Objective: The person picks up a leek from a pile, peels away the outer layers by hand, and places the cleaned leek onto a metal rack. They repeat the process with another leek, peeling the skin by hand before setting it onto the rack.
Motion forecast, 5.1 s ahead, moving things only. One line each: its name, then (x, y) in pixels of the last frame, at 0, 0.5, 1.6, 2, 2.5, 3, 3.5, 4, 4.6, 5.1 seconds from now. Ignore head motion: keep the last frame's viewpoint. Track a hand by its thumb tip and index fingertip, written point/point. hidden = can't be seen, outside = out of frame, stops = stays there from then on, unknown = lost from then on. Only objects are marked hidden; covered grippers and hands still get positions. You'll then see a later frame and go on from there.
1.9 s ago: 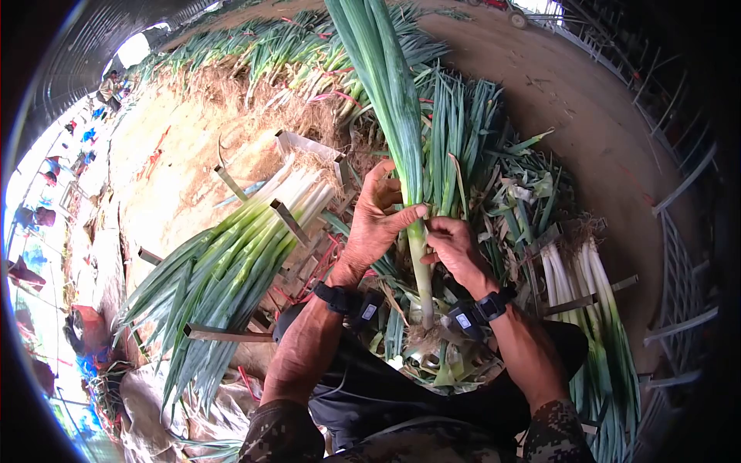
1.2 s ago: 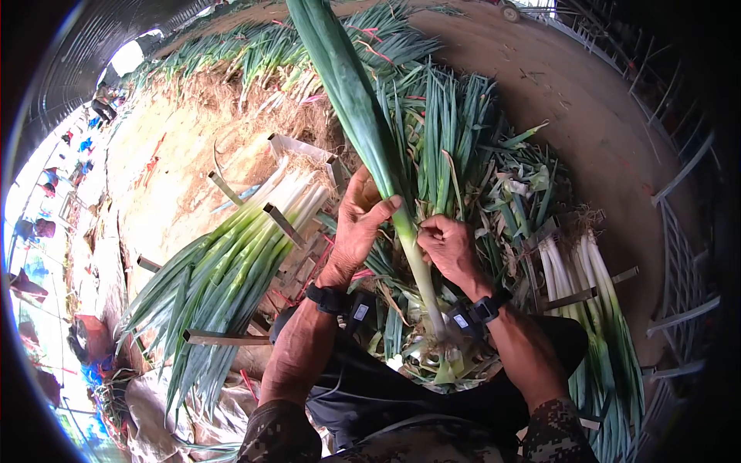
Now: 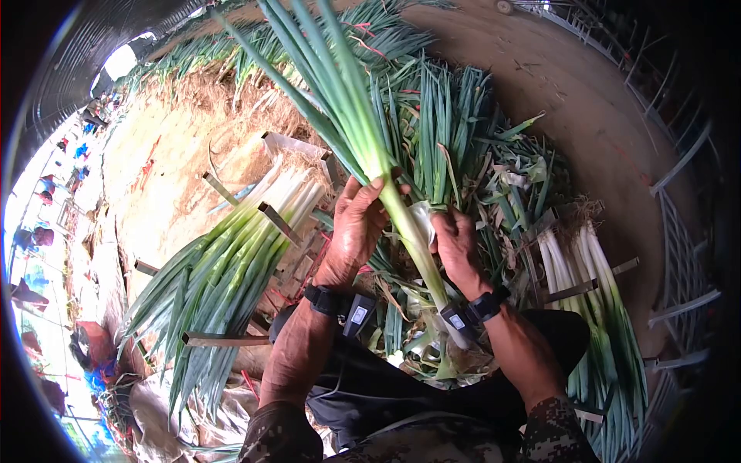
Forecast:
large leek with long white stalk: (380, 176) (313, 193) (277, 202) (278, 206) (266, 218) (274, 209) (266, 201) (270, 205) (270, 216) (272, 215)
left hand: (377, 179)/(388, 168) (301, 166)/(314, 169) (230, 185)/(260, 168) (227, 187)/(260, 173) (209, 195)/(241, 179) (221, 193)/(244, 176) (228, 185)/(248, 181) (220, 189)/(242, 173) (216, 193)/(244, 171) (225, 179)/(259, 159)
right hand: (436, 215)/(431, 227) (469, 194)/(441, 199) (408, 271)/(407, 264) (419, 262)/(422, 259) (464, 249)/(455, 259) (432, 279)/(437, 270) (431, 277)/(435, 273) (440, 273)/(440, 271) (436, 295)/(431, 289) (441, 286)/(438, 281)

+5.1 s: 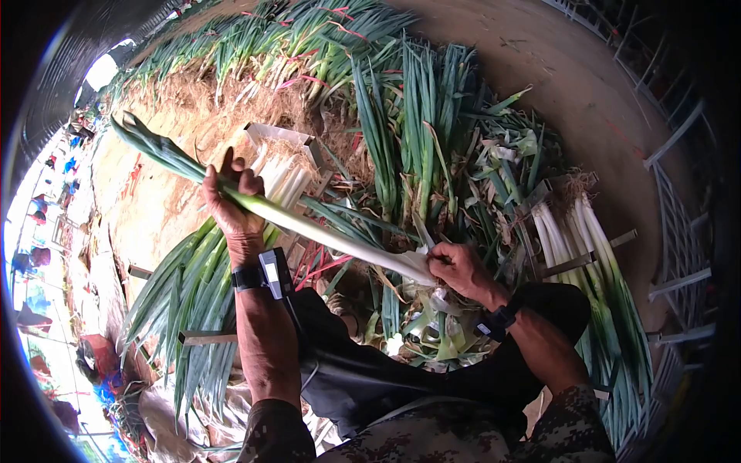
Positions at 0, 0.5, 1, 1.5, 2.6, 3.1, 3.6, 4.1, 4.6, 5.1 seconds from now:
large leek with long white stalk: (252, 203) (255, 202) (254, 199) (255, 202) (243, 204) (244, 211) (232, 194) (235, 190) (253, 202) (258, 197)
left hand: (203, 171)/(236, 148) (213, 168)/(224, 176) (201, 178)/(229, 160) (207, 175)/(228, 176) (191, 186)/(230, 159) (206, 181)/(225, 166) (188, 189)/(215, 162) (198, 187)/(220, 166) (196, 197)/(217, 179) (213, 182)/(235, 178)
right hand: (433, 264)/(430, 259) (428, 266)/(426, 262) (427, 260)/(422, 255) (418, 281)/(415, 275) (420, 272)/(424, 275) (433, 254)/(433, 265) (464, 252)/(456, 242) (400, 268)/(396, 229) (432, 257)/(434, 235) (436, 262)/(433, 254)

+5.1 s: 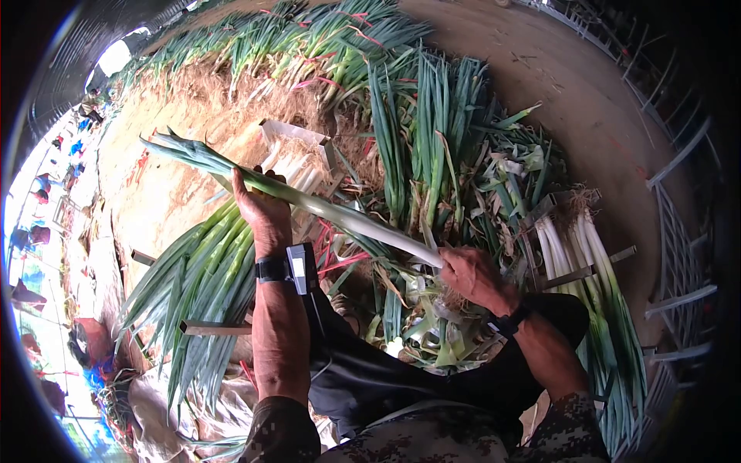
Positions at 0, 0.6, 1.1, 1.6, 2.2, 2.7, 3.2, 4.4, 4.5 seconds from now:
large leek with long white stalk: (278, 190) (270, 188) (324, 157) (457, 178) (640, 146) (701, 249) (618, 314) (611, 292) (611, 292)
left hand: (232, 172)/(253, 170) (221, 176)/(247, 150) (300, 147)/(326, 147) (404, 174)/(410, 165) (402, 156)/(419, 163) (456, 182)/(459, 189) (443, 195)/(443, 198) (468, 205)/(462, 208) (470, 207)/(462, 210)
right hand: (446, 265)/(443, 257) (464, 262)/(457, 254) (407, 254)/(401, 232) (471, 193)/(450, 178) (651, 147)/(650, 135) (702, 258)/(709, 247) (623, 327)/(630, 323) (589, 327)/(594, 310) (580, 330)/(586, 312)

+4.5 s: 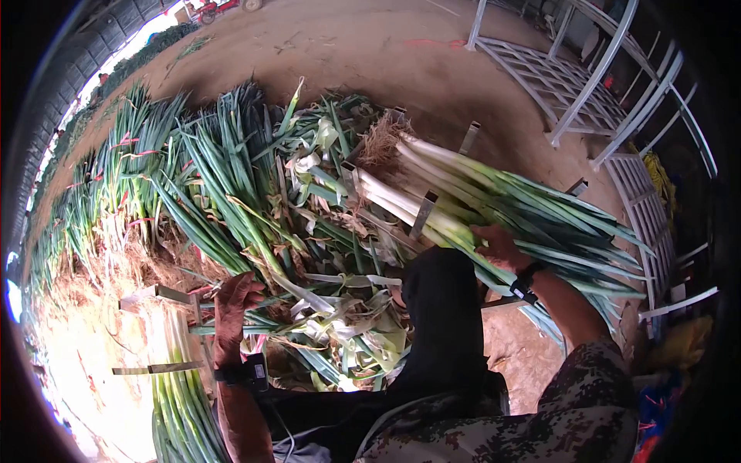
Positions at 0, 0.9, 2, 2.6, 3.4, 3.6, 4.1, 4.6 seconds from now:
left hand: (246, 278)/(253, 276) (216, 302)/(227, 296) (227, 318)/(228, 306) (282, 276)/(288, 276) (381, 207)/(379, 208) (384, 198)/(379, 186) (396, 204)/(400, 189) (403, 210)/(408, 191)
right hand: (476, 250)/(469, 229) (451, 243)/(451, 214) (432, 226)/(435, 223) (439, 208)/(440, 205) (445, 242)/(445, 227) (415, 232)/(420, 225) (428, 239)/(427, 220) (426, 205)/(427, 195)

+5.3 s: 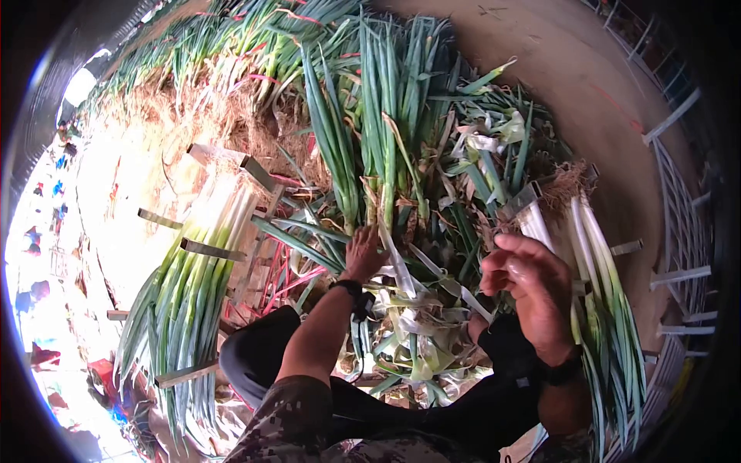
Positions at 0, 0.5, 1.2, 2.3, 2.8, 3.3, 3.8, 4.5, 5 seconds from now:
leek with drooping outer leaf: (389, 174) (389, 174) (393, 189) (420, 171) (426, 163) (394, 190) (412, 179) (324, 168) (324, 178)
left hand: (387, 253)/(376, 224) (411, 371)/(407, 374) (409, 253)/(393, 252) (398, 286)/(391, 257) (366, 308)/(367, 306) (343, 215)/(363, 213) (340, 273)/(363, 264) (328, 211)/(330, 200) (315, 217)/(325, 208)
right hand: (516, 259)/(500, 239) (456, 247)/(441, 229) (470, 239)/(456, 223) (421, 219)/(409, 211) (437, 224)/(417, 213) (399, 242)/(389, 226) (436, 205)/(387, 211) (362, 246)/(366, 229) (372, 245)/(370, 244)

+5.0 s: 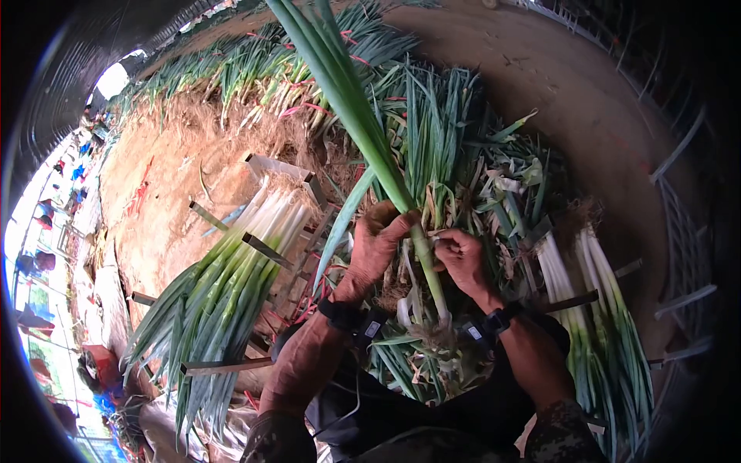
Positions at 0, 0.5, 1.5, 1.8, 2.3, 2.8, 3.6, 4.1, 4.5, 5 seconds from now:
leek with drooping outer leaf: (398, 194) (403, 203) (341, 212) (365, 220) (377, 226) (351, 220) (357, 206) (375, 210) (371, 208) (348, 203)
left hand: (412, 213)/(413, 211) (401, 219)/(412, 214) (321, 197)/(353, 197) (335, 198)/(370, 193) (344, 203)/(381, 201) (326, 200)/(357, 193) (338, 195)/(351, 176) (344, 197)/(364, 170) (357, 201)/(358, 173) (325, 189)/(328, 169)
right hand: (436, 247)/(434, 247) (428, 252)/(428, 245) (434, 339)/(437, 333) (403, 270)/(402, 271) (402, 265)/(397, 259) (424, 325)/(421, 325) (399, 312)/(398, 308) (400, 258)/(407, 248) (405, 261)/(406, 251) (397, 324)/(397, 319)

